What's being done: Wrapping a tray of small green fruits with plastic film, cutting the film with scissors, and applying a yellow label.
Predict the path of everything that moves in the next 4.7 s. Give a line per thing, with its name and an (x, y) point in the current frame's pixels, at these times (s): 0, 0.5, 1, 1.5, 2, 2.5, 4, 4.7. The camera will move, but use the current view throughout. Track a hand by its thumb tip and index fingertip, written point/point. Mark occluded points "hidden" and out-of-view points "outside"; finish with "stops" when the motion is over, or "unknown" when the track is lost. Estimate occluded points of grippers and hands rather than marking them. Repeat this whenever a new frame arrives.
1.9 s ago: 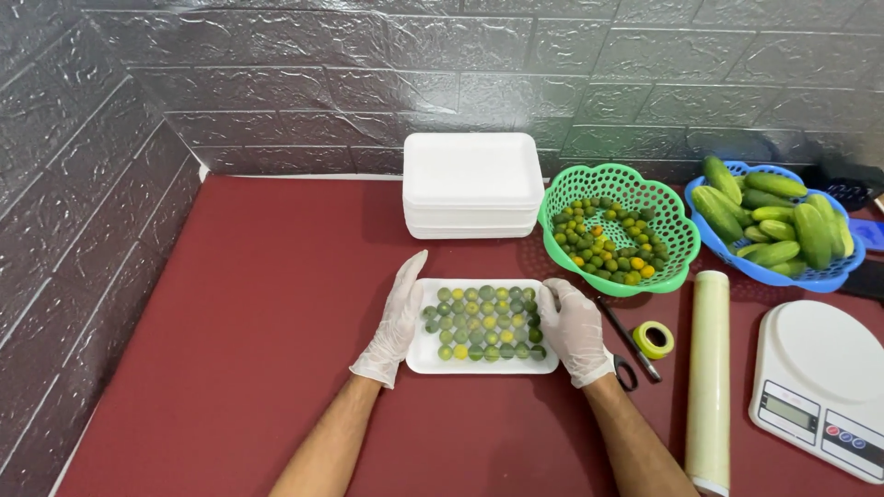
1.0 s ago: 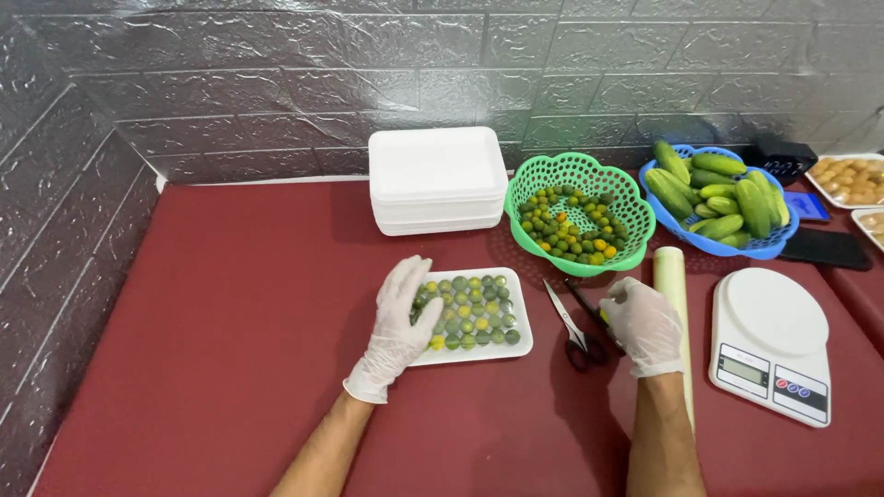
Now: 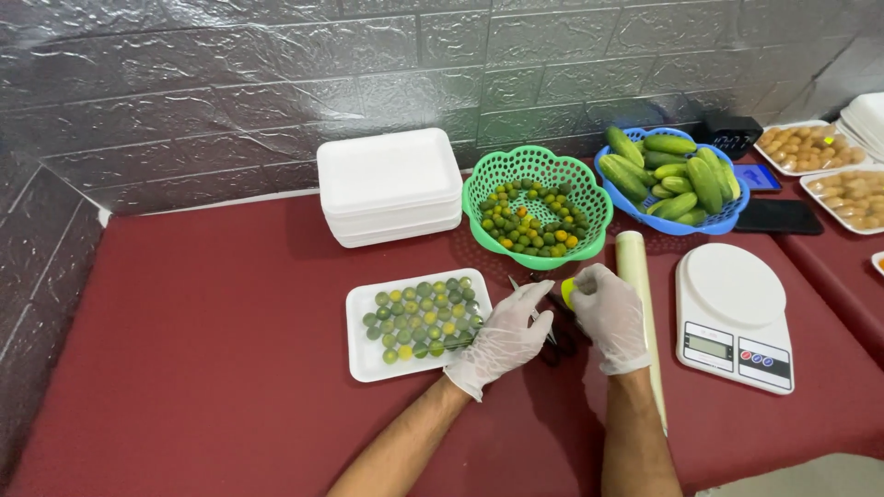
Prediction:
roll of yellow labels: (573, 293) (527, 296) (475, 293) (423, 289) (414, 293) (407, 317) (391, 301) (386, 302)
black pen: (537, 306) (537, 306) (537, 306) (545, 300) (478, 296) (359, 278) (319, 275) (300, 295)
left hand: (553, 312)/(556, 280) (531, 314)/(528, 264) (477, 300)/(473, 259) (421, 293)/(422, 261) (410, 290)/(412, 270) (410, 310)/(422, 290) (390, 296)/(403, 276) (397, 293)/(403, 273)
right hand: (577, 295)/(576, 285) (532, 300)/(545, 287) (550, 293)/(554, 285) (562, 312)/(565, 301) (527, 300)/(531, 289) (438, 266)/(431, 255) (406, 293)/(412, 283) (397, 303)/(403, 299)

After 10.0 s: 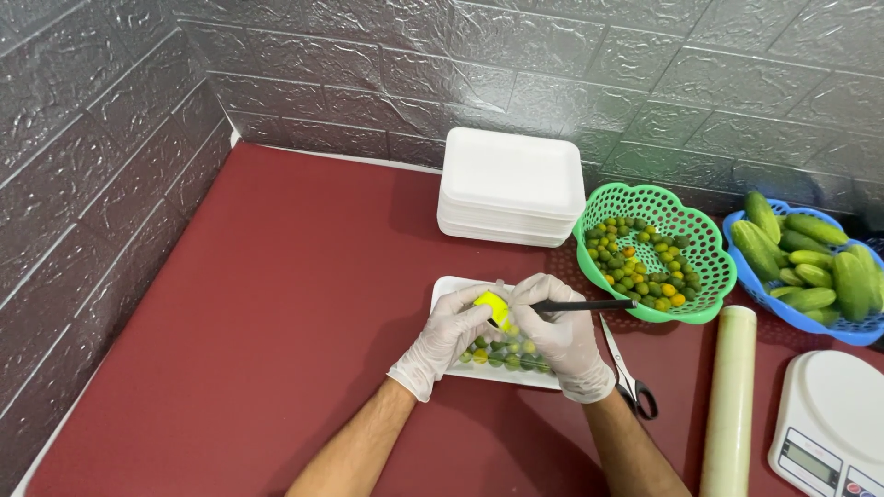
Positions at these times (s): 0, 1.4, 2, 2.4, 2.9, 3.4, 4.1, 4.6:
roll of yellow labels: (492, 309) (491, 308) (498, 323) (504, 334) (508, 335) (508, 337) (522, 329) (525, 329)
black pen: (575, 305) (574, 308) (596, 284) (573, 281) (563, 280) (558, 281) (621, 333) (624, 353)
left hand: (497, 306)/(506, 283) (497, 305)/(507, 284) (506, 320)/(517, 297) (513, 340)/(523, 311) (516, 342)/(526, 314) (513, 340)/(522, 313) (525, 329)/(537, 300) (527, 323)/(536, 302)
right hand: (509, 304)/(516, 308) (509, 304)/(515, 309) (529, 277)/(534, 279) (516, 287)/(527, 290) (513, 286)/(497, 298) (517, 284)/(499, 294) (581, 337)/(597, 328) (594, 342)/(600, 333)

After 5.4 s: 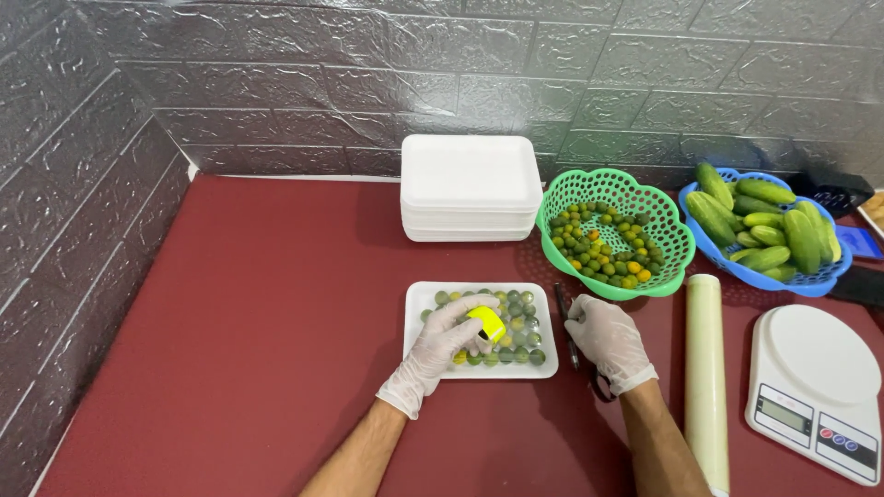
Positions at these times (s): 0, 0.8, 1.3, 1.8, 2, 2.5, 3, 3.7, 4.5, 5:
roll of yellow labels: (485, 324) (484, 323) (487, 327) (488, 327) (488, 328) (486, 330) (487, 330) (486, 331) (469, 311) (443, 292)
left hand: (484, 318)/(492, 295) (486, 325)/(495, 297) (496, 341)/(501, 311) (499, 339)/(503, 312) (498, 338)/(506, 313) (492, 339)/(504, 313) (500, 341)/(503, 316) (497, 339)/(504, 318) (464, 307)/(475, 297) (437, 288)/(443, 271)
right hand: (571, 326)/(572, 321) (494, 340)/(485, 314) (501, 342)/(492, 315) (501, 338)/(496, 316) (503, 340)/(495, 318) (503, 337)/(504, 328) (500, 342)/(497, 329) (503, 339)/(498, 333) (522, 312)/(519, 307) (487, 319)/(490, 314)

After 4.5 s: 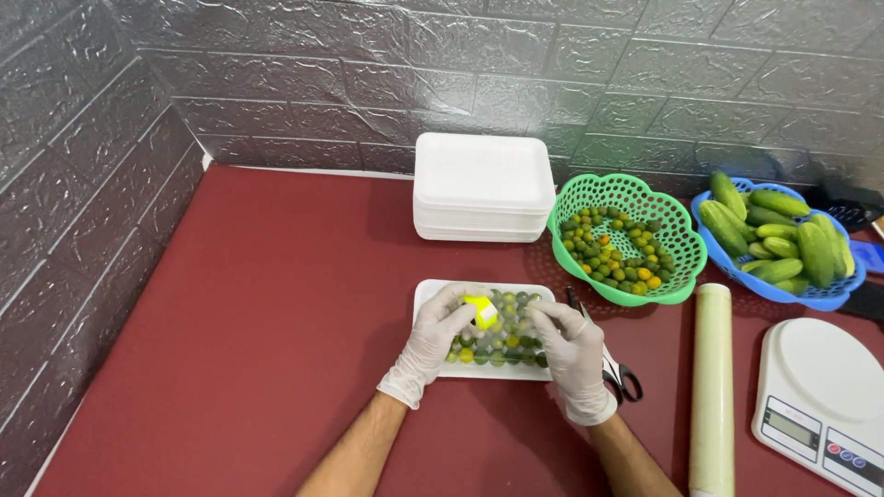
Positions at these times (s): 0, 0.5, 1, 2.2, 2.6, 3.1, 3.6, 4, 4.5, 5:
roll of yellow labels: (479, 311) (453, 291) (453, 293) (458, 297) (460, 298) (490, 321) (555, 309) (611, 319) (616, 325) (618, 326)
left hand: (474, 307)/(486, 297) (448, 287)/(454, 270) (449, 288)/(454, 271) (453, 291)/(459, 273) (456, 293)/(462, 277) (490, 317)/(495, 297) (479, 307)/(488, 278) (447, 286)/(459, 265) (420, 307)/(417, 282) (415, 319)/(411, 294)
right hand: (532, 314)/(529, 309) (495, 320)/(498, 315) (492, 327)/(494, 324) (513, 334)/(496, 324) (514, 339)/(495, 327) (509, 318)/(501, 308) (557, 322)/(558, 319) (608, 341)/(616, 328) (618, 340)/(618, 332) (562, 335)/(562, 320)

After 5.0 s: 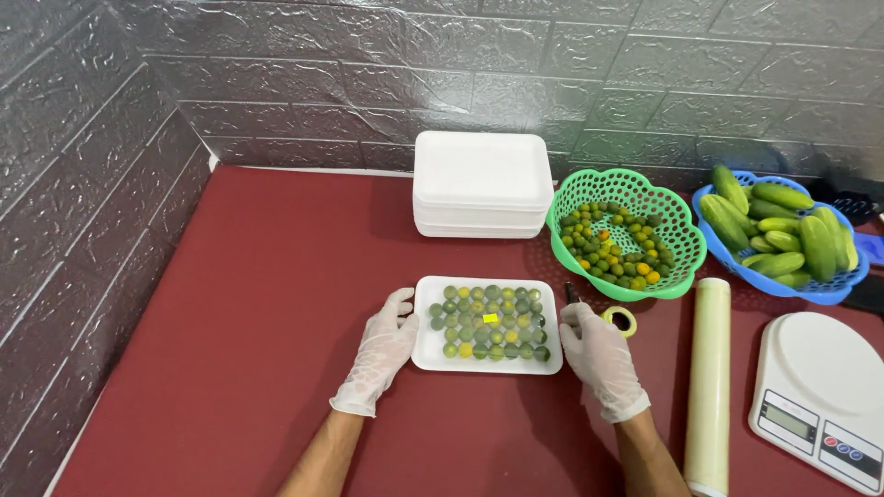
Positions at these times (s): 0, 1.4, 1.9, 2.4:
wrapped white tray of small green fruits: (486, 324) (389, 287) (350, 253) (324, 231)
left hand: (415, 317)/(412, 292) (318, 276)/(318, 256) (285, 234)/(282, 219) (261, 212)/(260, 201)
right hand: (561, 331)/(561, 317) (455, 298)/(452, 286) (413, 265)/(408, 255) (381, 243)/(376, 237)

